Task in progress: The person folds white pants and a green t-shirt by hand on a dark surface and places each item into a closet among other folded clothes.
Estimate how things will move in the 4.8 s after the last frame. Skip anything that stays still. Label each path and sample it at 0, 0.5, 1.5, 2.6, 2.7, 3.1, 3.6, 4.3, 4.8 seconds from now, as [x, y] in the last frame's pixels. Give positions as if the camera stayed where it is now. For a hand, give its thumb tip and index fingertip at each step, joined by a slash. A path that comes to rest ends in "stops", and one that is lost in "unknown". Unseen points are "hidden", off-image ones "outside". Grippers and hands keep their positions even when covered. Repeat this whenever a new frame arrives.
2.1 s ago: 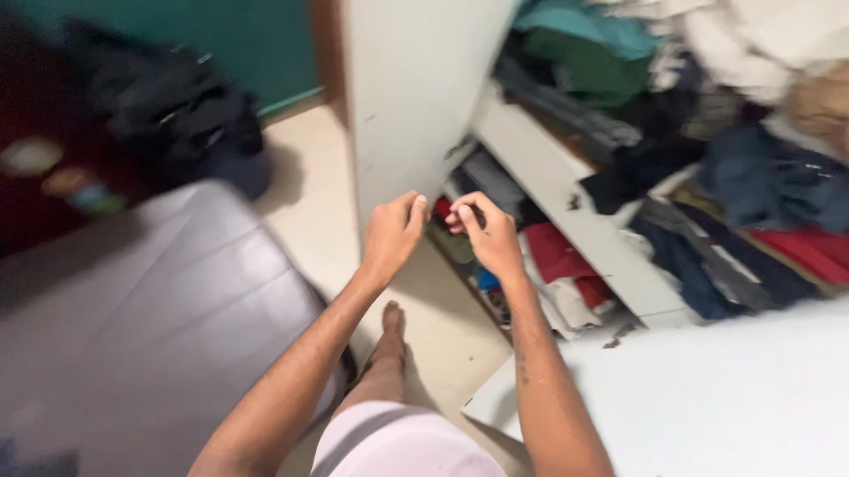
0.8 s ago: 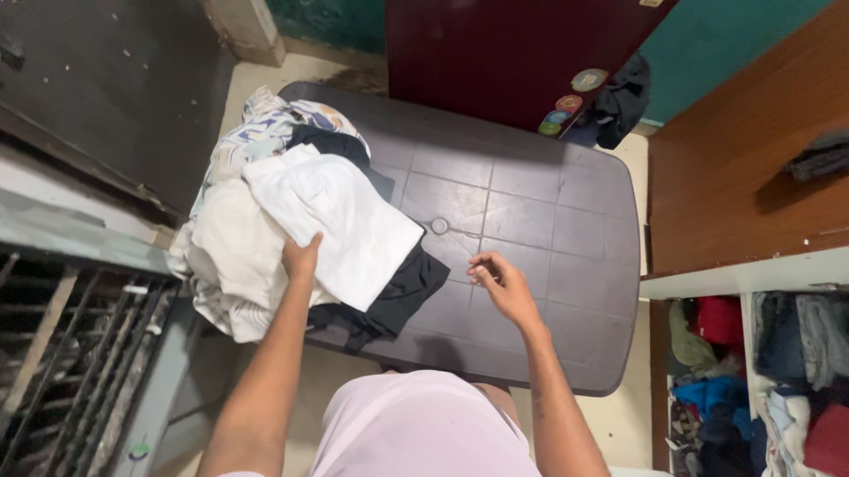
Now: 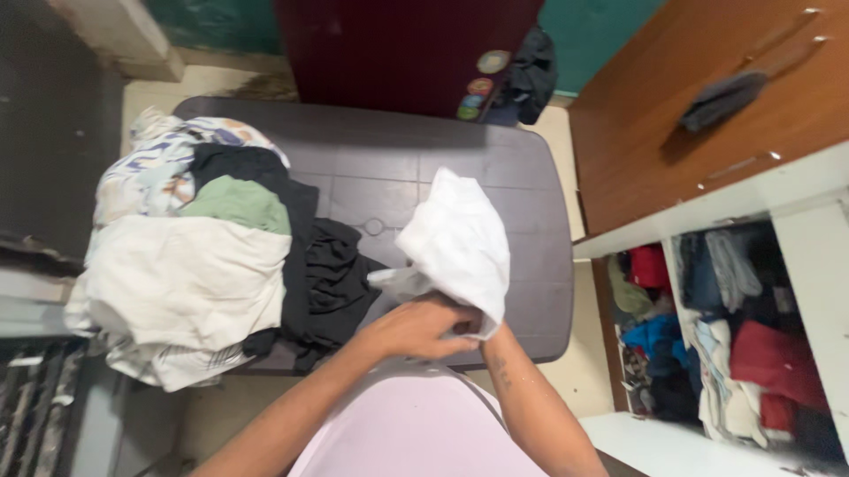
white pants: [454, 245] [459, 256] [434, 242] [399, 224] [410, 224] [417, 195] [421, 176] [443, 190] [459, 215]
left hand: [467, 342]/[475, 326] [405, 247]/[416, 231] [440, 221]/[422, 226] [366, 184]/[355, 170] [350, 195]/[332, 158] [280, 111]/[281, 112] [292, 24]/[285, 52] [441, 195]/[441, 188] [414, 224]/[424, 196]
right hand: [440, 238]/[426, 228] [470, 228]/[449, 218] [459, 223]/[471, 170] [475, 185]/[487, 154] [497, 161]/[506, 139] [531, 128]/[531, 109] [509, 138]/[525, 120] [477, 172]/[463, 163] [518, 154]/[503, 149]

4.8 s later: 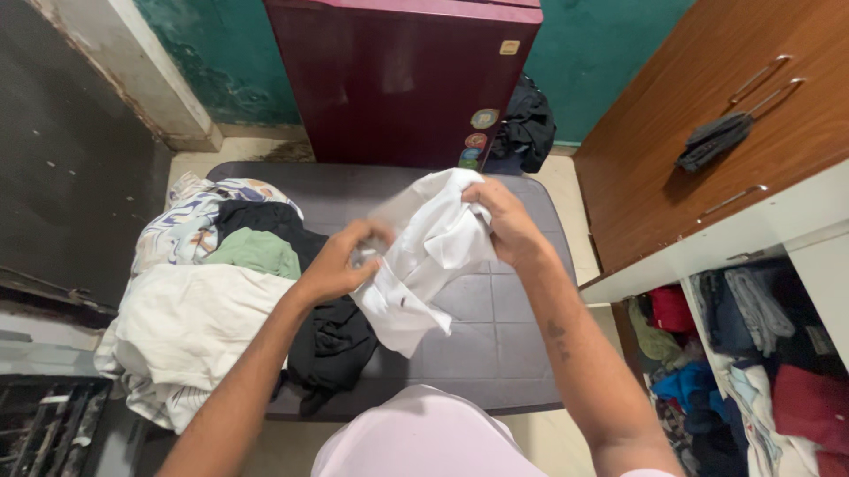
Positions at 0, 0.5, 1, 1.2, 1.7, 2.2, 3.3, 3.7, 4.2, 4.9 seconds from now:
white pants: [418, 252] [418, 201] [408, 226] [399, 243] [439, 250] [443, 246] [428, 143] [468, 207] [448, 183] [457, 182]
left hand: [376, 261]/[384, 236] [257, 146]/[262, 137] [100, 2]/[126, 32] [149, 6]/[158, 34] [318, 226]/[310, 206] [345, 161]/[329, 162] outside [241, 135]/[192, 107] [394, 42]/[371, 9] [404, 0]/outside
right hand: [468, 195]/[456, 192] [568, 147]/[556, 139] [734, 232]/[737, 269] [615, 188]/[608, 184] [630, 233]/[621, 224] [590, 190]/[591, 175] outside outside outside outside

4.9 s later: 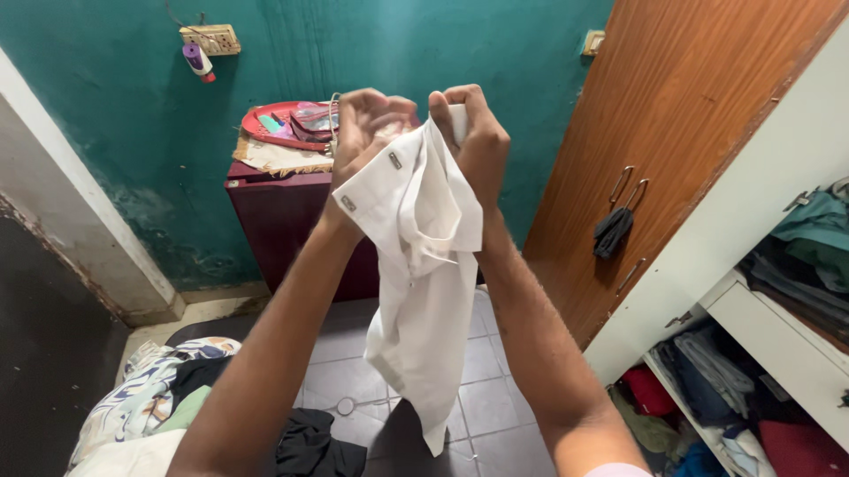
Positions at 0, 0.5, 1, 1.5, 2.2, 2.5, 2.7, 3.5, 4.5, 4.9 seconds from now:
white pants: [422, 272] [449, 268] [389, 228] [445, 371] [399, 421] [379, 393] [361, 372] [362, 400] [354, 432] [345, 431]
left hand: [390, 128]/[394, 102] [442, 197]/[388, 127] [339, 102]/[351, 76] [308, 166]/[341, 132] [354, 390]/[365, 374] [344, 317]/[350, 304] [330, 261]/[324, 247] outside outside outside
right hand: [430, 91]/[445, 106] [441, 71]/[469, 86] [456, 138]/[454, 94] [506, 290]/[496, 249] [444, 399]/[435, 387] [419, 324]/[415, 310] [401, 272]/[406, 260] outside outside outside

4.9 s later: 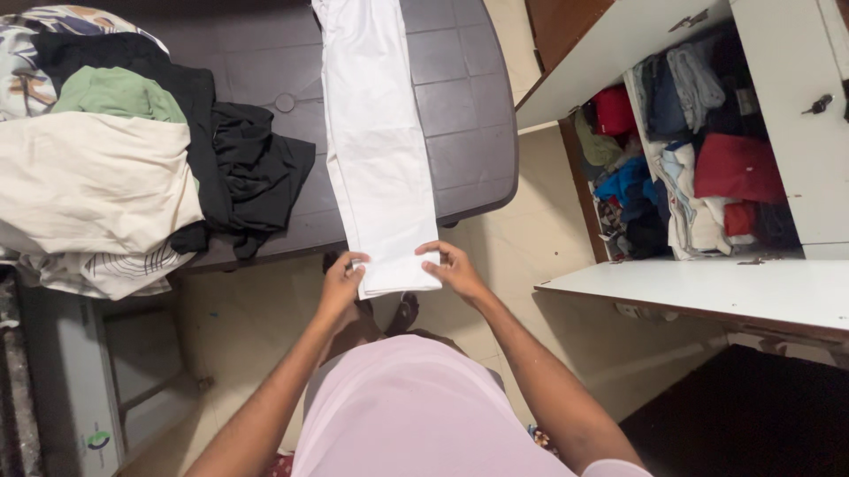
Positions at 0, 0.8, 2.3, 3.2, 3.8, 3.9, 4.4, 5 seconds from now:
white pants: [378, 146] [367, 187] [370, 134] [371, 147] [377, 130] [383, 129] stops
left hand: [364, 272]/[366, 261] [390, 293]/[395, 283] [337, 239]/[331, 231] [324, 236]/[334, 219] [328, 109]/[317, 101] [333, 111]/[320, 97] [382, 213]/[392, 179] [386, 210]/[391, 194]
right hand: [423, 266]/[423, 244] [423, 290]/[421, 288] [415, 225]/[425, 217] [444, 236]/[430, 223] [424, 110]/[428, 101] [426, 111]/[439, 93] [405, 196]/[400, 167] [380, 175]/[366, 149]

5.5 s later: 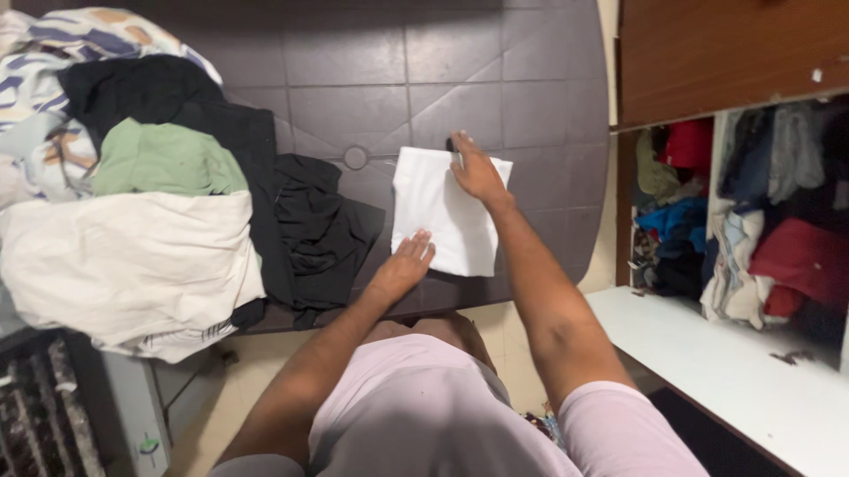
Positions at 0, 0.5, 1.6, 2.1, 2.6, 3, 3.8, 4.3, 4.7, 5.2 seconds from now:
white pants: [444, 212] [503, 310] outside outside outside outside outside outside hidden outside
left hand: [419, 260]/[430, 242] [515, 273]/[537, 246] outside/[838, 439] outside unknown
right hand: [450, 159]/[455, 132] [635, 269]/[559, 241] outside outside outside outside outside outside unknown

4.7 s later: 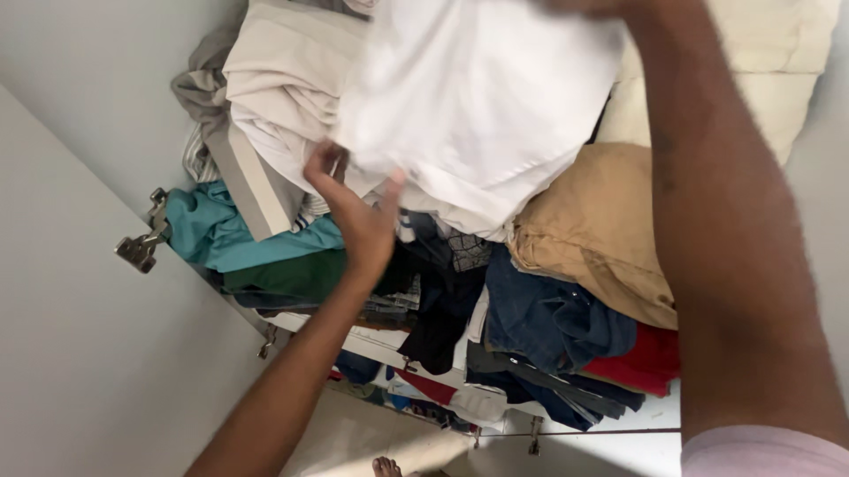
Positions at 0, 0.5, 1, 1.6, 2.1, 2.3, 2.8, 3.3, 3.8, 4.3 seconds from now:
white pants: [478, 99] [456, 120] [456, 145] [446, 173] [356, 284] hidden hidden hidden hidden hidden
left hand: [399, 170]/[324, 133] [333, 66]/[334, 63] [440, 106]/[451, 64] [433, 127]/[432, 87] outside outside outside outside outside outside

